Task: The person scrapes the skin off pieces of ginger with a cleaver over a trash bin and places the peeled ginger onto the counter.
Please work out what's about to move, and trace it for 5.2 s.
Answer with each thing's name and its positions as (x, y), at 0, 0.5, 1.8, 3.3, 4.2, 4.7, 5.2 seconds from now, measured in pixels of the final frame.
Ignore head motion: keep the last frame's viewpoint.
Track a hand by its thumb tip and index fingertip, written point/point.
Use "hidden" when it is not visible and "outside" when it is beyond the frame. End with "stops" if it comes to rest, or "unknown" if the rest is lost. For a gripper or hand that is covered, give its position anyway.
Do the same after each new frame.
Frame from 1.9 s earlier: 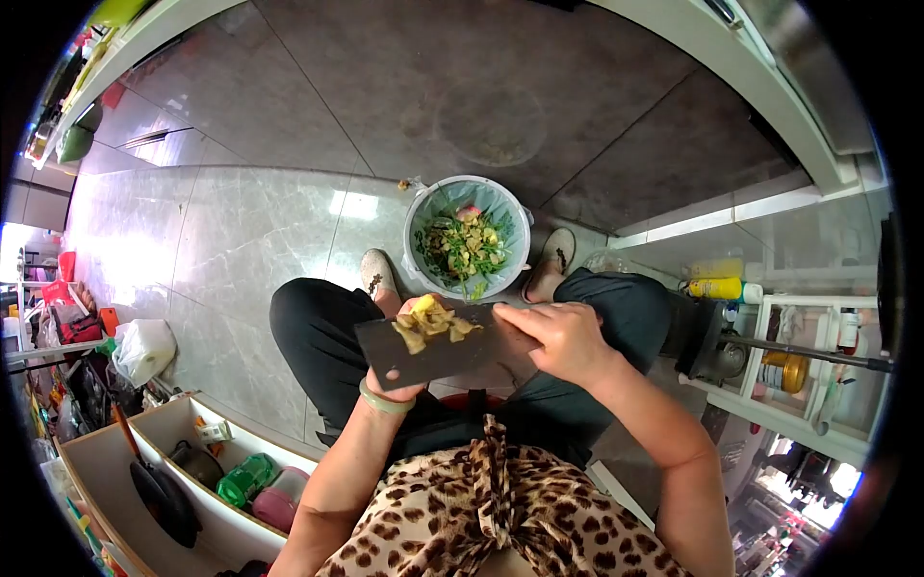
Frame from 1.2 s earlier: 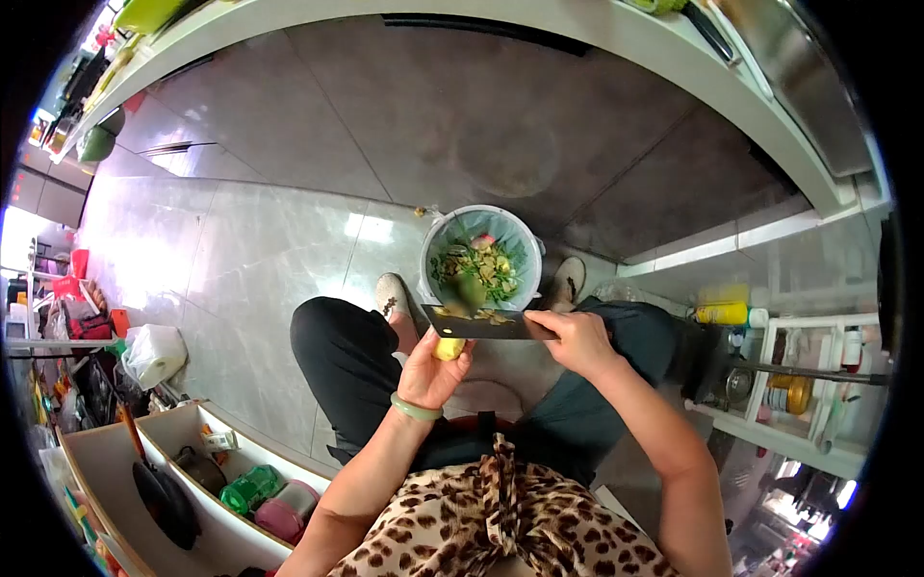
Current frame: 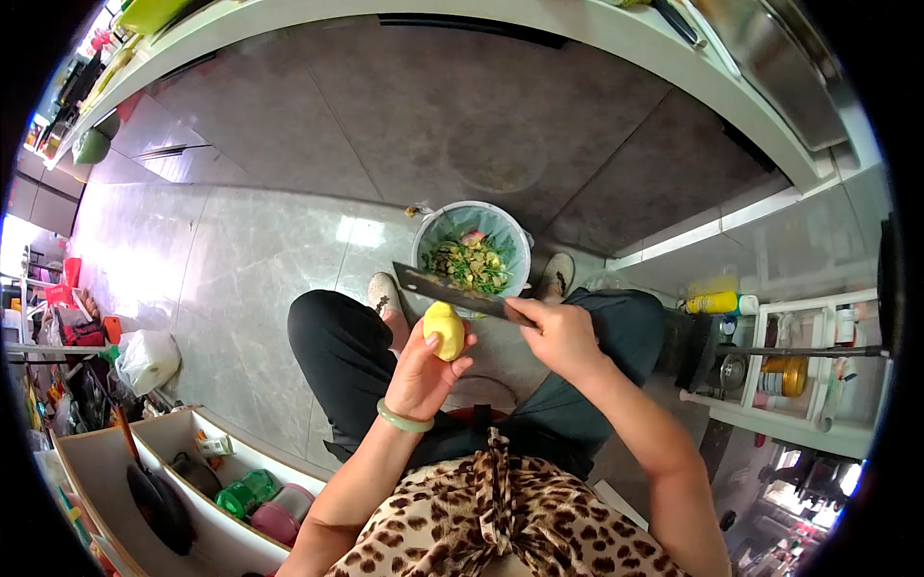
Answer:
steel cleaver: (456, 294) (417, 365) (399, 348) (474, 252) (512, 217) (519, 219) (514, 229)
large ginger piece: (443, 330) (441, 310) (420, 300) (229, 1) hidden hidden hidden
left hand: (420, 312)/(439, 290) (391, 306)/(424, 288) (383, 295)/(416, 275) outside (407, 224)/(407, 216) (414, 210)/(414, 205) (401, 222)/(403, 222)
right hand: (511, 309)/(496, 274) (491, 334)/(469, 302) (484, 324)/(458, 286) (491, 264)/(502, 270) (507, 256)/(519, 257) (509, 255)/(515, 256) (508, 260)/(517, 265)

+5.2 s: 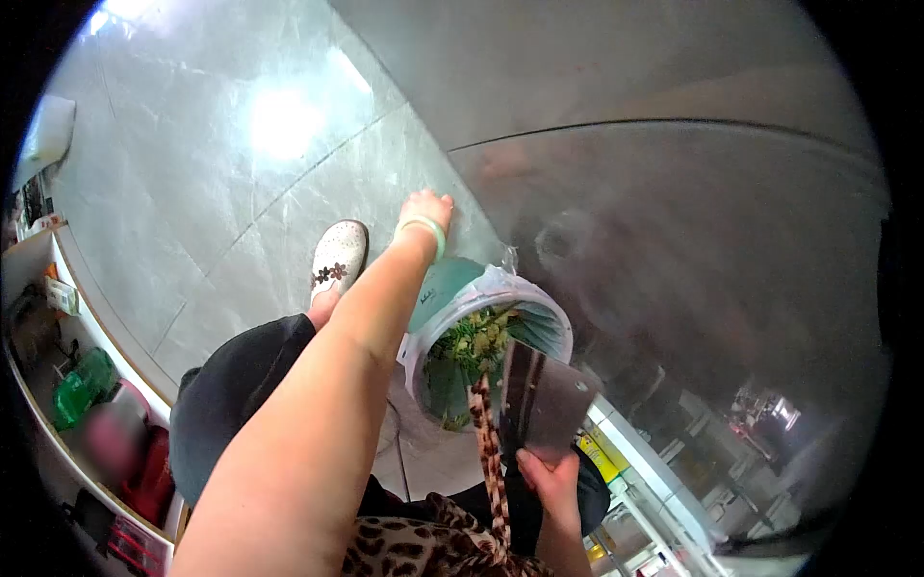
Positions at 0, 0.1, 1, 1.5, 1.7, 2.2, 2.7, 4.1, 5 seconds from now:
steel cleaver: (544, 402) (528, 395) (501, 542) (379, 565) (373, 559) (450, 461) (379, 559) (432, 517) (451, 512)
small ginger piece: (445, 214) (444, 216) (448, 531) (443, 547) (443, 550) (432, 524) (439, 522) (449, 559) (529, 509)
left hand: (428, 191)/(428, 187) (421, 202)/(428, 188) (460, 549)/(480, 523) (430, 565)/(442, 539) (435, 569)/(445, 539) (433, 532)/(449, 514) (426, 539)/(448, 506) outside/(465, 554) (554, 522)/(555, 501)
right hand: (508, 432)/(510, 439) (500, 428)/(501, 430) (490, 555)/(496, 538) (443, 560)/(453, 566) (443, 551)/(453, 555) (495, 476)/(503, 457) (448, 554)/(460, 559) (496, 513)/(507, 512) (515, 506)/(528, 503)

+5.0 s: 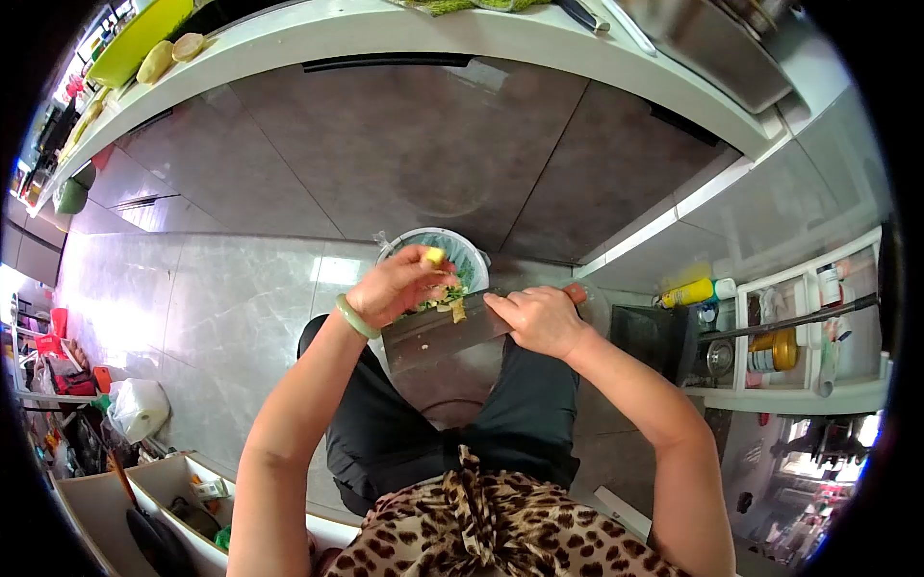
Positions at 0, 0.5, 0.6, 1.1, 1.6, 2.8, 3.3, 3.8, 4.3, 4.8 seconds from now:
steel cleaver: (443, 330) (441, 336) (439, 340) (454, 342) (412, 310) (382, 387) (384, 384) (383, 385) (383, 386) (402, 335)
small ginger piece: (433, 257) (422, 255) (437, 276) (375, 282) (400, 321) (410, 326) stops
left hand: (419, 234)/(432, 235) (403, 232)/(414, 229) (418, 257)/(434, 255) (357, 272)/(366, 253) (378, 310)/(383, 294) (385, 308)/(389, 294) (375, 309)/(394, 293) (374, 311)/(395, 293) (380, 309)/(399, 296) (380, 317)/(388, 305)
right hand: (500, 296)/(483, 275) (500, 302)/(482, 279) (498, 305)/(478, 281) (509, 317)/(490, 296) (459, 318)/(450, 294) (450, 350)/(422, 321) (452, 350)/(426, 318) (456, 350)/(426, 320) (455, 350)/(426, 320) (463, 325)/(445, 297)

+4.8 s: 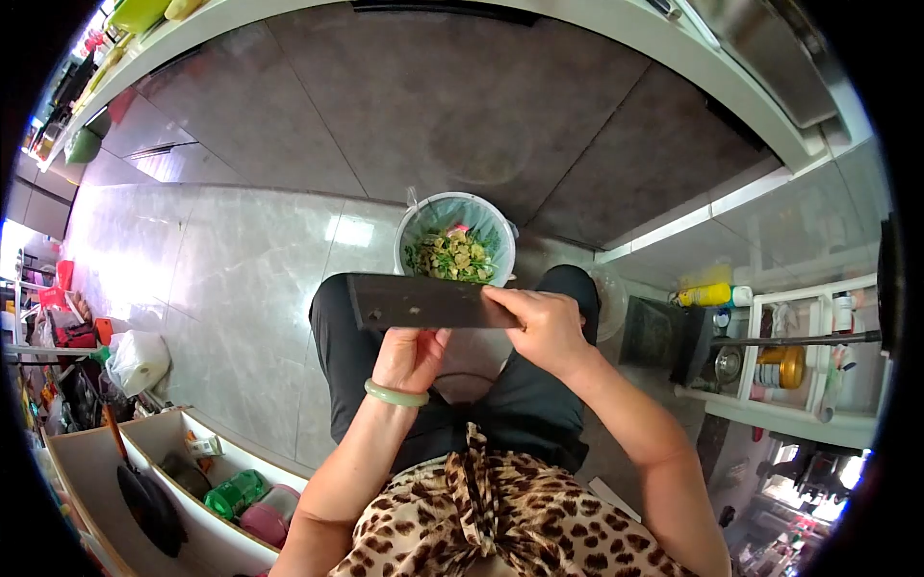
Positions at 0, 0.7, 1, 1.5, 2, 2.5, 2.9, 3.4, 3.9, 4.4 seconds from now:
steel cleaver: (429, 303) (406, 356) (410, 356) (403, 358) (410, 361) (428, 298) (402, 349) (405, 355) (432, 312) (411, 347)
left hand: (407, 282)/(415, 270) (415, 274)/(423, 259) (417, 278)/(423, 265) (424, 275)/(433, 260) (422, 282)/(430, 271) (414, 286)/(424, 276) (423, 270)/(434, 262) (419, 270)/(433, 269) (413, 285)/(426, 277) (401, 280)/(430, 270)
right hand: (493, 298)/(479, 266) (480, 322)/(457, 292) (487, 322)/(462, 292) (485, 327)/(458, 294) (485, 320)/(461, 293) (490, 295)/(476, 266) (471, 323)/(456, 288) (476, 324)/(457, 291) (495, 304)/(477, 272) (483, 315)/(461, 285)

